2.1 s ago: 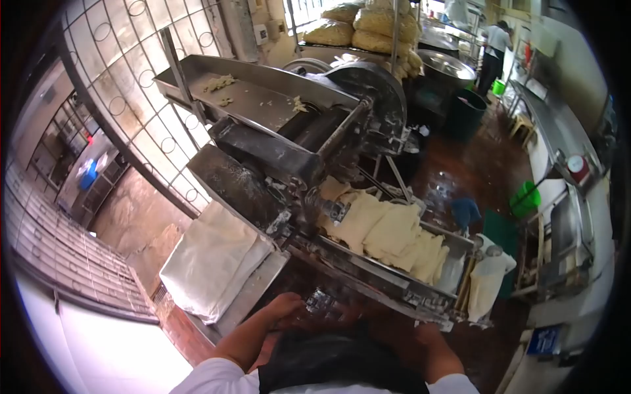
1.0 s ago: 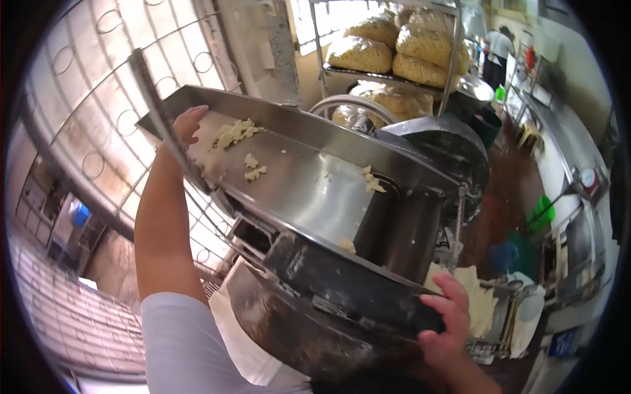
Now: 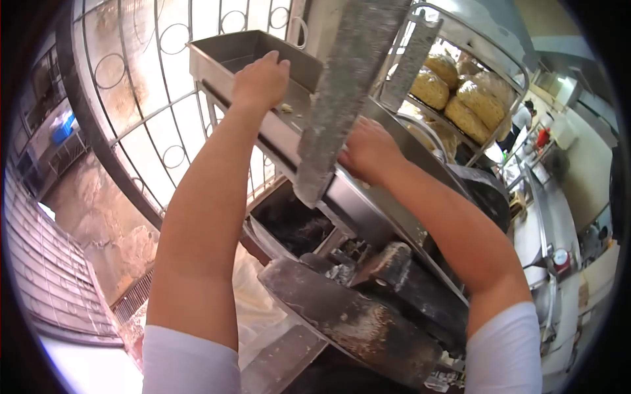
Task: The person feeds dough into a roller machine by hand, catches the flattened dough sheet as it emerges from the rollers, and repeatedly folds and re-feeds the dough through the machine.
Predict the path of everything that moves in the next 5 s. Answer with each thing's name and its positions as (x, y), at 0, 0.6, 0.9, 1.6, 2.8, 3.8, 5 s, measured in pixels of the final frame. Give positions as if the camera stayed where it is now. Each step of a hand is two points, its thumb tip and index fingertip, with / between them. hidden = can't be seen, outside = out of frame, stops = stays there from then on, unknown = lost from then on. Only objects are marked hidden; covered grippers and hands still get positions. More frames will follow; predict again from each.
small dough scraps: hidden hidden hidden (385, 184) (397, 216) (413, 276) hidden
left hand: (283, 60)/(273, 53) (282, 94)/(283, 92) (285, 91)/(284, 88) (287, 68)/(292, 64) (420, 193)/(407, 188) (433, 259)/(420, 265) (298, 367)/(295, 367)
right hand: (338, 155)/(335, 128) (286, 106)/(291, 100) (310, 115)/(314, 113) (381, 134)/(382, 143) (471, 310)/(467, 310) (448, 246)/(438, 244) (498, 347)/(502, 347)

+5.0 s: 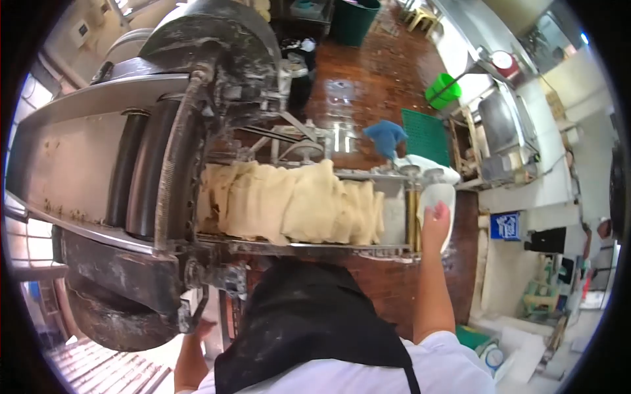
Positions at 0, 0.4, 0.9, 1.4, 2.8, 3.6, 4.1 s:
white plastic jug scoop: (437, 212) (439, 217) (434, 255) (256, 333) (143, 314) (145, 306) (164, 313)
left hand: (204, 311)/(205, 311) (241, 315)/(243, 316) (279, 329)/(276, 324) (266, 352)/(244, 339) (149, 321)/(151, 320) (160, 333)/(161, 334) (181, 331)/(172, 339)
right hand: (427, 208)/(439, 203) (422, 236)/(430, 231) (459, 249)/(456, 241) (262, 322)/(262, 311) (272, 324)/(279, 312) (284, 311)/(293, 301) (288, 306)/(296, 296)

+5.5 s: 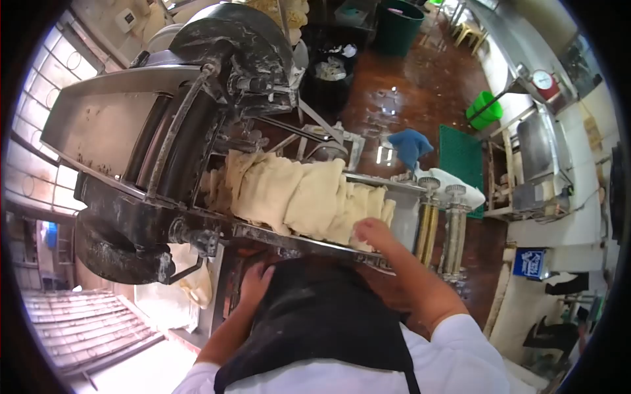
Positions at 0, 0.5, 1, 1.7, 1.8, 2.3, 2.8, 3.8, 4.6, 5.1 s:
large pale dough sheet: (311, 198) (311, 198) (309, 194) (297, 192) (296, 192) (296, 187) (290, 183) (327, 201) (371, 219) (383, 218)
left hand: (271, 271)/(262, 266) (303, 229)/(287, 218) (294, 208)/(270, 183) (263, 195)/(258, 184) (261, 192)/(256, 183) (274, 189)/(269, 179) (250, 173)/(246, 166) (265, 188)/(251, 183) (302, 207)/(285, 196) (366, 208)/(362, 203)
right hand: (353, 229)/(353, 231) (355, 202)/(357, 199) (331, 189)/(345, 177) (320, 175)/(322, 166) (319, 168)/(320, 164) (300, 180)/(302, 181) (293, 191)/(299, 180) (364, 201)/(362, 196) (415, 224)/(412, 220) (394, 213)/(393, 211)

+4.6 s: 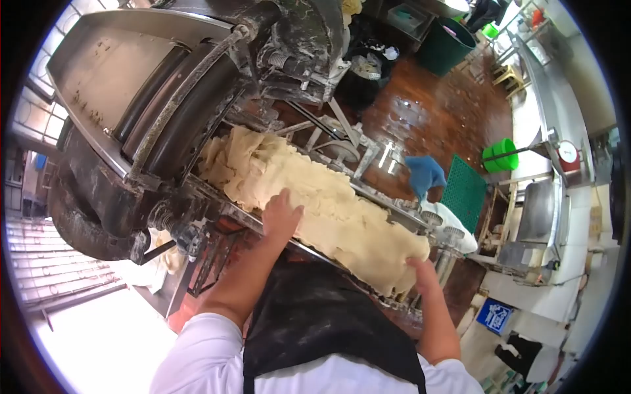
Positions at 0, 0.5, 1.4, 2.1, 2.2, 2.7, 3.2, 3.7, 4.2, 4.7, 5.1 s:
large pale dough sheet: (367, 242) (381, 247) (393, 253) (437, 267) (439, 263) hidden (104, 59) (103, 60) (101, 70) (111, 72) (114, 71)
left hand: (301, 210)/(286, 192) (367, 234)/(365, 226) (361, 266)/(361, 221) (379, 296)/(385, 257) (389, 316)/(399, 245) unknown
right hand: (409, 261)/(406, 254) (394, 246)/(392, 242) (402, 260)/(404, 248) (458, 274)/(459, 250) (469, 268)/(468, 236) unknown

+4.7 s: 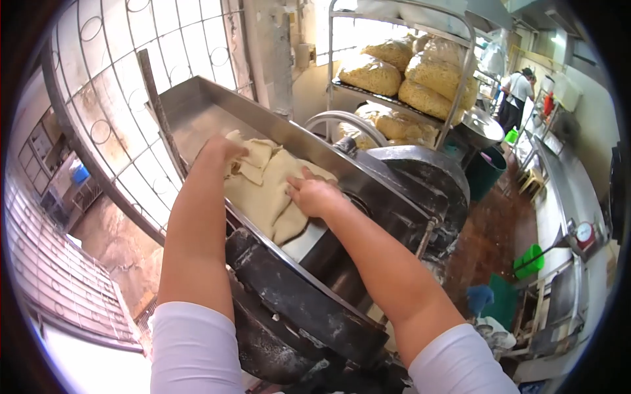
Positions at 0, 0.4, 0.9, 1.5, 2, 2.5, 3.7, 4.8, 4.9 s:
large pale dough sheet: (270, 189) (271, 189) (284, 189) (282, 189) (279, 190) (278, 191) (270, 198) (317, 226) (319, 226)
ragged dough piece: hidden hidden (367, 291) hidden hidden (370, 304) (267, 157) (317, 186) (318, 185)
left hand: (246, 156)/(227, 155) (253, 131)/(238, 112) (272, 158)/(232, 142) (252, 168)/(229, 153) (240, 172)/(239, 155) (257, 160)/(228, 153) (257, 151)/(234, 154) (300, 195)/(298, 181) (301, 193)/(297, 181)
right hand: (288, 192)/(289, 178) (447, 212)/(442, 203) (382, 325)/(378, 318) (330, 294)/(326, 288) (328, 299)/(327, 293) (382, 306)/(378, 303) (266, 185)/(272, 159) (446, 272)/(434, 271) (420, 286)/(407, 288)

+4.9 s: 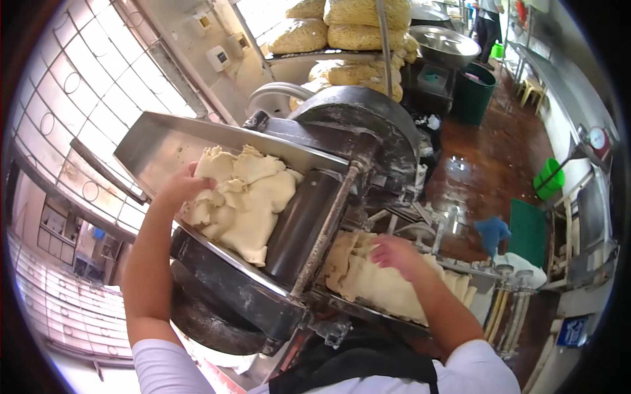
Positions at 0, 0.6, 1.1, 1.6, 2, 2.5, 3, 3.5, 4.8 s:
large pale dough sheet: (245, 205) (249, 206) (250, 206) (359, 256) (375, 268) (391, 275) (375, 267) (391, 257) (364, 262)
ragged dough piece: (244, 166) (256, 173) (267, 174) hidden hidden hidden hidden hidden hidden
left hand: (213, 183)/(214, 172) (217, 186)/(220, 177) (235, 175)/(232, 173) (219, 172)/(218, 184) (235, 171)/(234, 186) (266, 172)/(258, 187) (273, 173)/(264, 185) (274, 173)/(269, 191) (315, 351)/(316, 340)
right hand: (383, 240)/(371, 244) (313, 214)/(295, 217) (327, 233)/(321, 235) (374, 254)/(370, 251) (407, 272)/(404, 267) (440, 287)/(439, 280) (397, 264)/(393, 258) (316, 211)/(298, 213) (385, 260)/(379, 251)

